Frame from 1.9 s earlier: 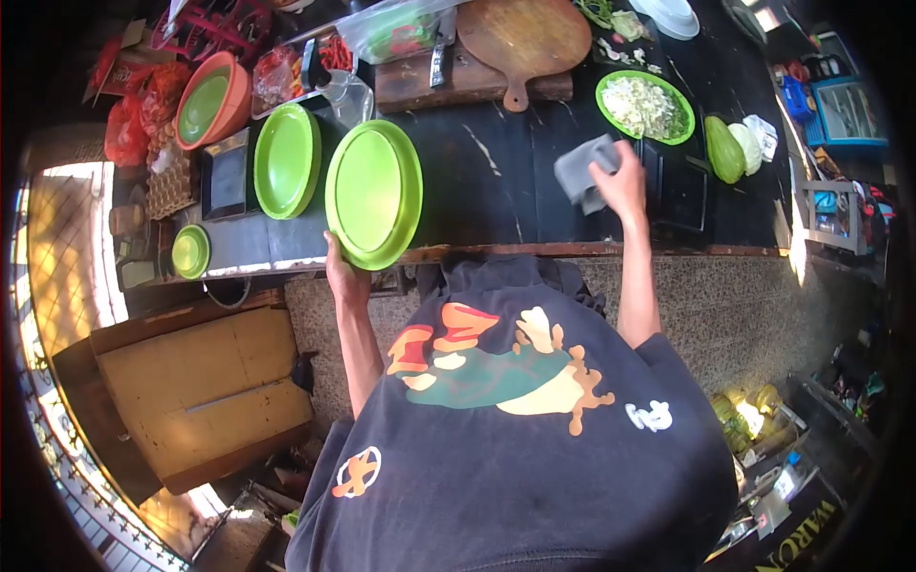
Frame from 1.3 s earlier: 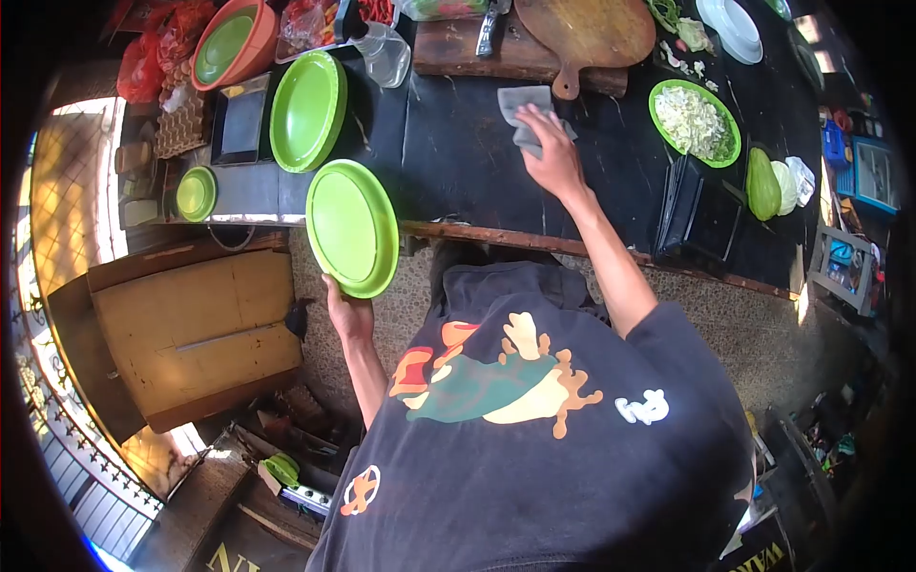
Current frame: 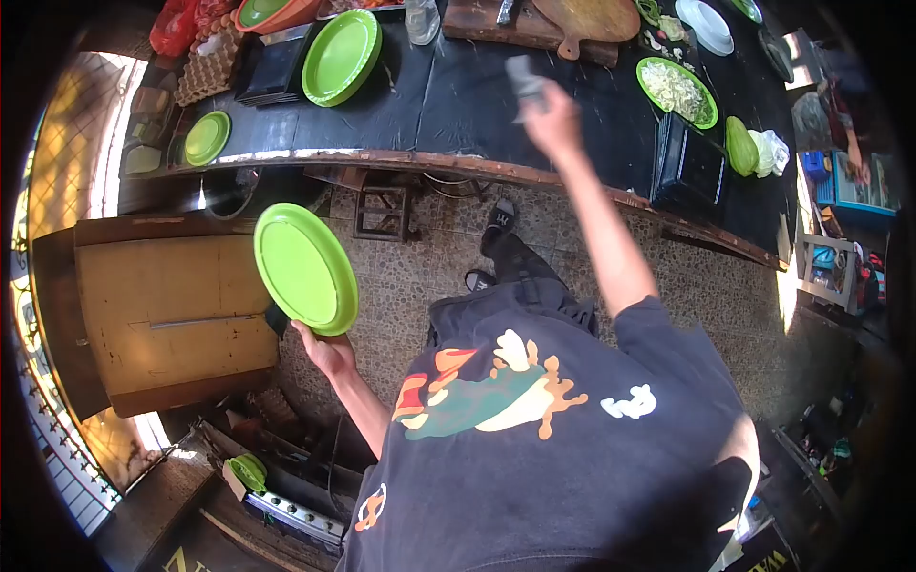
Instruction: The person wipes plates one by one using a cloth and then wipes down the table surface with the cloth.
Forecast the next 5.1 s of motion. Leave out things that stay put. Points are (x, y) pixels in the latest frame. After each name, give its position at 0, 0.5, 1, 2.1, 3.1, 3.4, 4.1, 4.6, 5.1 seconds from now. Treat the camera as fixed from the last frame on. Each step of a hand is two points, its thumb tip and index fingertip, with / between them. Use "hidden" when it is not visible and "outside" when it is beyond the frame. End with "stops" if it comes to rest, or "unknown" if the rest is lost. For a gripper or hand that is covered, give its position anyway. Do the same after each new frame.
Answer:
green oval plastic plate: (305, 269) (309, 271) (322, 299) (303, 278) (319, 254) (295, 272) (329, 266) (329, 248) (349, 204)
gray cloth: (525, 84) (404, 212) (374, 249) (473, 115) (550, 70) (327, 211) (463, 225) (606, 200) (638, 227)
left hand: (290, 322)/(299, 296) (298, 328)/(307, 299) (307, 348)/(313, 322) (293, 327)/(300, 304) (310, 298)/(315, 278) (297, 318)/(299, 294) (321, 316)/(327, 292) (318, 296)/(326, 273) (328, 249)/(338, 229)
right hand: (522, 101)/(520, 87) (433, 219)/(421, 207) (418, 247)/(399, 228) (469, 108)/(477, 98) (523, 88)/(519, 68) (333, 198)/(316, 192) (505, 200)/(460, 174) (611, 195)/(585, 155) (648, 231)/(650, 218)

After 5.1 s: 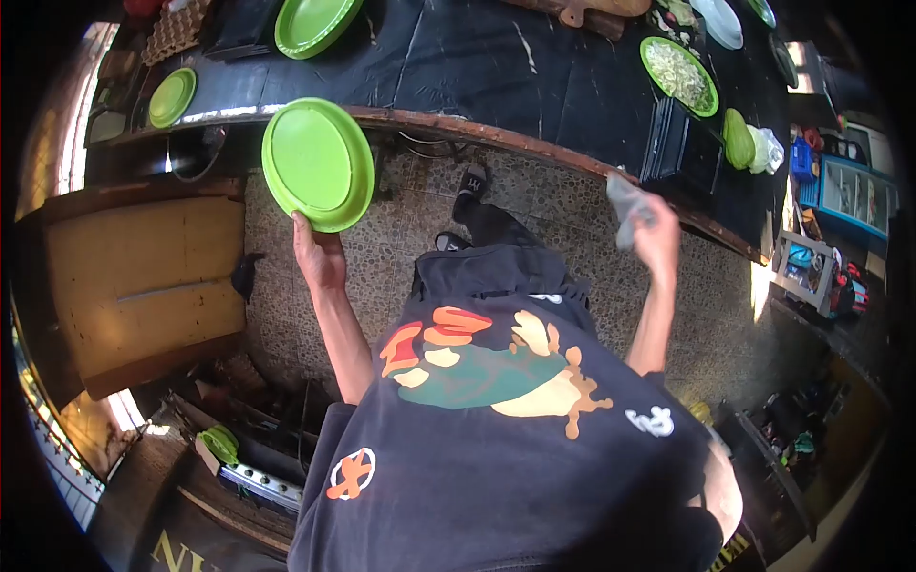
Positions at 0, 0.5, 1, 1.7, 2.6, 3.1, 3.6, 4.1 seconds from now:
green oval plastic plate: (318, 164) (298, 184) (289, 163) (247, 167) (252, 237) (283, 180) (290, 206) (240, 280)
gray cloth: (628, 207) (373, 156) (642, 84) (541, 33) (265, 181) (507, 88) (350, 104) (333, 177)
left hand: (294, 215)/(305, 193) (280, 235)/(288, 214) (268, 209)/(279, 191) (232, 218)/(241, 196) (256, 293)/(258, 264) (266, 230)/(276, 206) (270, 263)/(279, 237) (249, 327)/(251, 297)
right hand: (639, 212)/(641, 199) (410, 159)/(396, 144) (607, 93)/(617, 71) (501, 51)/(501, 32) (259, 177)/(245, 174) (547, 66)/(537, 62) (370, 122)/(362, 113) (346, 179)/(334, 174)

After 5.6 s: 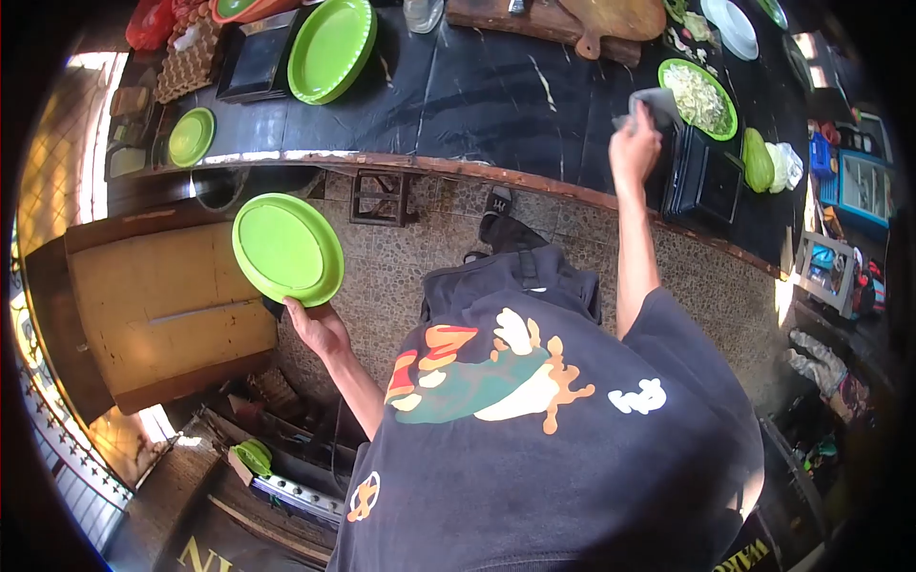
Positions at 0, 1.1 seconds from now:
green oval plastic plate: (288, 250) (258, 274)
gray cloth: (650, 109) (405, 100)
left hand: (282, 299)/(285, 275) (261, 325)/(262, 300)
right hand: (619, 118)/(622, 99) (401, 138)/(382, 117)

